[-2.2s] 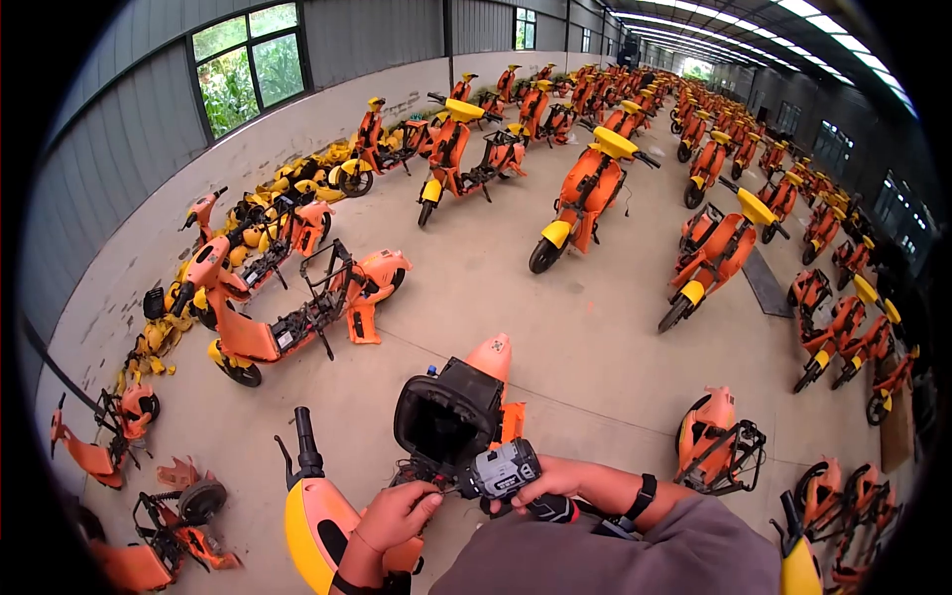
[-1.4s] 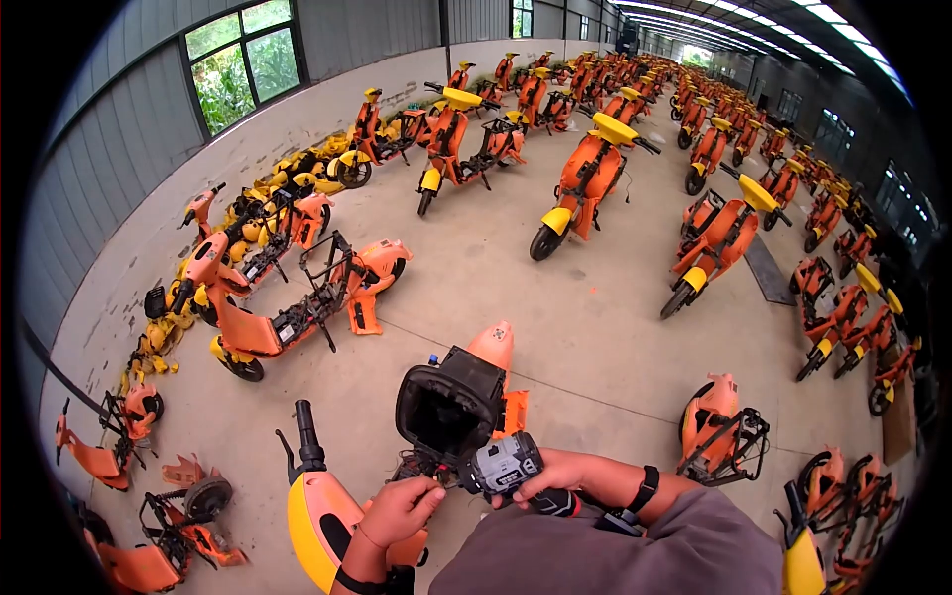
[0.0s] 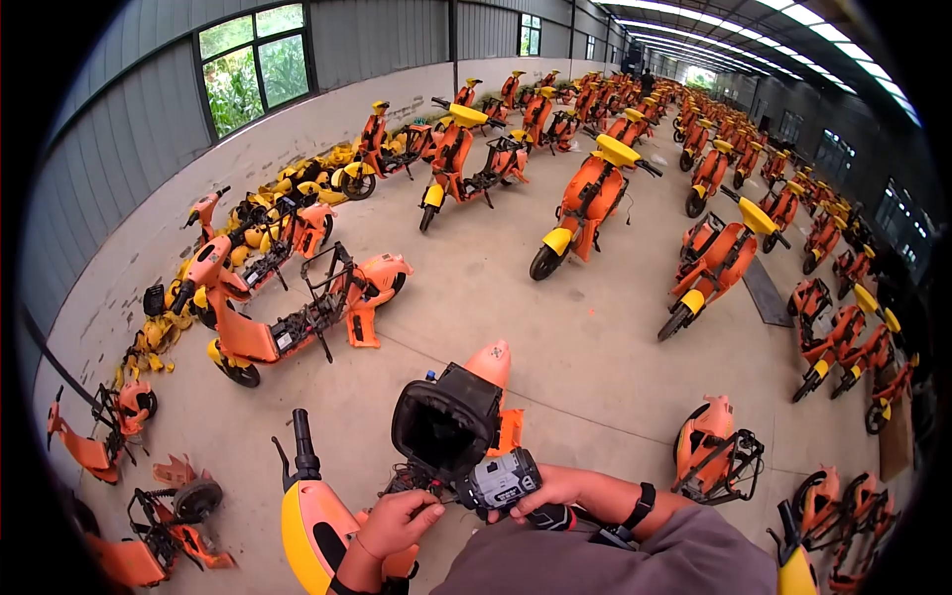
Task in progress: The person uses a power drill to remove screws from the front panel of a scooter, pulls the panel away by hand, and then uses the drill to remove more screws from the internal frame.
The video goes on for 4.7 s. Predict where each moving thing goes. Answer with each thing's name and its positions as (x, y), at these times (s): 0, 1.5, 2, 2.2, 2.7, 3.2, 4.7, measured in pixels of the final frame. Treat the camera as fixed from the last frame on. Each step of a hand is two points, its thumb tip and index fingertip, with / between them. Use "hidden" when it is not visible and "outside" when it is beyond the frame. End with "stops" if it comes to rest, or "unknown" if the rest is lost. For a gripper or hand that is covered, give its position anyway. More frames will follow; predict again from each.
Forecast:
grey and black cordless power drill: (503, 482) (405, 504) (401, 505) (402, 505) (395, 510) (398, 510) (388, 505)
left hand: (443, 507)/(436, 502) (306, 482)/(290, 479) (305, 483)/(293, 482) (305, 482)/(294, 481) (304, 483)/(300, 479) stops
right hand: (516, 512)/(487, 496) (423, 522)/(400, 515) (418, 521)/(398, 515) (418, 520)/(400, 511) (411, 524)/(397, 515) (412, 525)/(391, 511) (398, 475)/(355, 488)

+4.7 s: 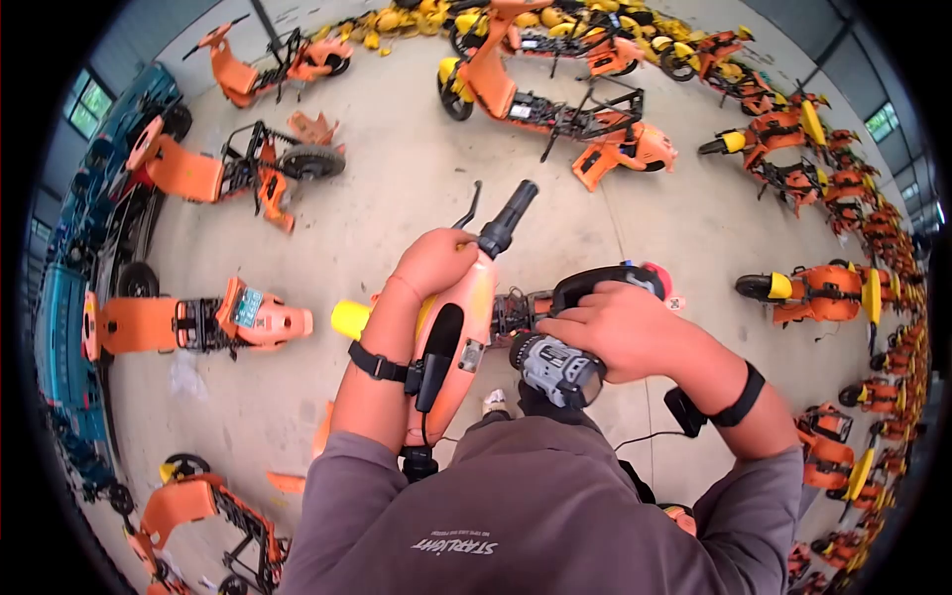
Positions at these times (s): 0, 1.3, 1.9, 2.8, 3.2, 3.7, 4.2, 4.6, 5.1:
grey and black cordless power drill: (561, 370) (648, 458) (648, 468) (640, 493) (635, 490) (631, 493) (656, 485) (643, 472) (640, 479)
left hand: (473, 247)/(472, 246) (592, 361)/(611, 342) (611, 413)/(623, 401) (608, 437)/(618, 432) (602, 439)/(614, 435) (600, 439)/(610, 437) (613, 431)/(625, 428) stops
right hand: (600, 356)/(551, 325) (645, 481)/(655, 448) (641, 494)/(646, 482) (634, 519)/(641, 502) (628, 519)/(636, 501) (626, 516)/(634, 502) (634, 512)/(642, 483) (628, 497)/(638, 469) (628, 508)/(639, 483)

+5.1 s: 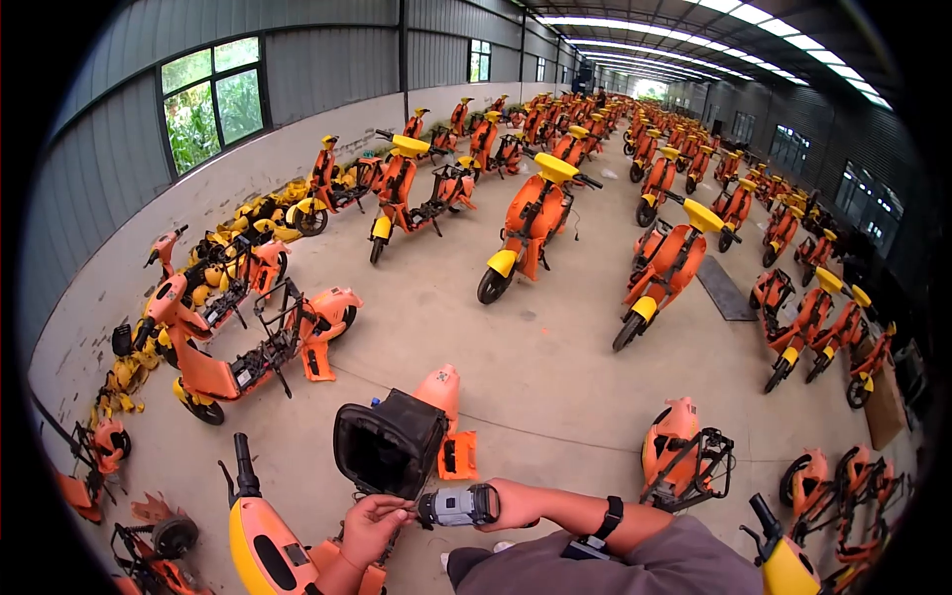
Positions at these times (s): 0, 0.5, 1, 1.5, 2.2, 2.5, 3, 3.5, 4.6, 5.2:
grey and black cordless power drill: (461, 507) (465, 502) (467, 499) (465, 502) (470, 504) (470, 502) (452, 486) (420, 473) (382, 457) (389, 468)
left hand: (401, 508)/(402, 497) (405, 511)/(405, 502) (407, 513)/(406, 507) (408, 517)/(407, 512) (421, 526)/(421, 528) (420, 525)/(421, 526) (400, 511)/(405, 510) (369, 501)/(373, 499) (333, 491)/(337, 491) (330, 505)/(331, 494)
right hand: (483, 528)/(470, 508) (481, 526)/(457, 510) (483, 527)/(452, 508) (480, 526)/(448, 507) (485, 523)/(468, 518) (484, 526)/(470, 522) (466, 509)/(450, 504) (440, 498)/(416, 495) (395, 478)/(370, 469) (405, 502)/(374, 485)

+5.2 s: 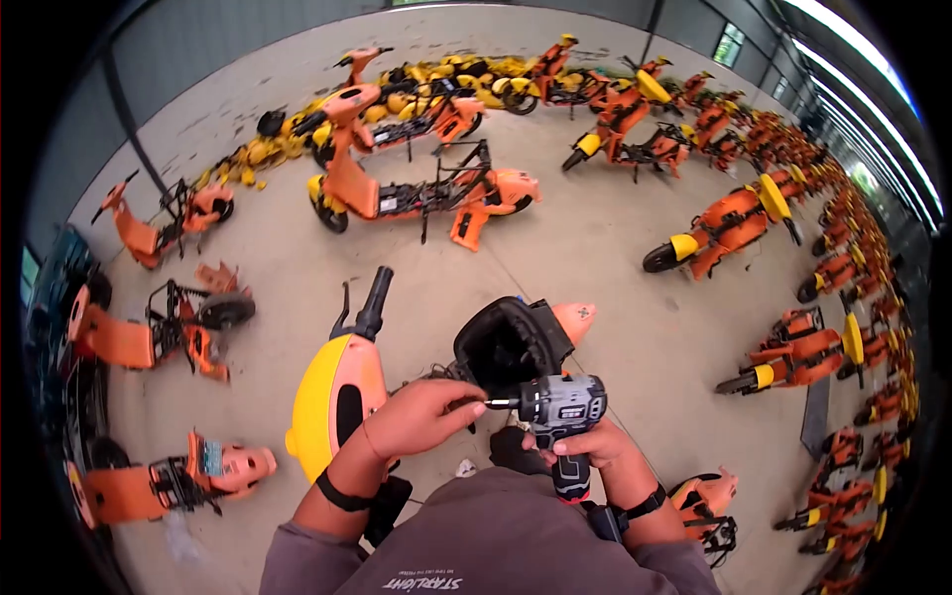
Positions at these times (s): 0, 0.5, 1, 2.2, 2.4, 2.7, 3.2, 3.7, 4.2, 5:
grey and black cordless power drill: (564, 405) (480, 414) (447, 423) (428, 431) (419, 421) (417, 421) (423, 426) (438, 428) stops
left hand: (481, 411)/(481, 396) (342, 377)/(323, 357) (359, 387)/(338, 350) (357, 396)/(336, 354) (366, 399)/(335, 350) (369, 403)/(335, 355) (357, 390)/(327, 348) stops
right hand: (560, 446)/(534, 411) (481, 444)/(463, 417) (454, 449)/(441, 427) (443, 457)/(447, 440) (447, 448)/(435, 436) (445, 447)/(429, 433) (450, 451)/(423, 413) (452, 448)/(424, 416) (447, 456)/(426, 423) (457, 452)/(418, 420)

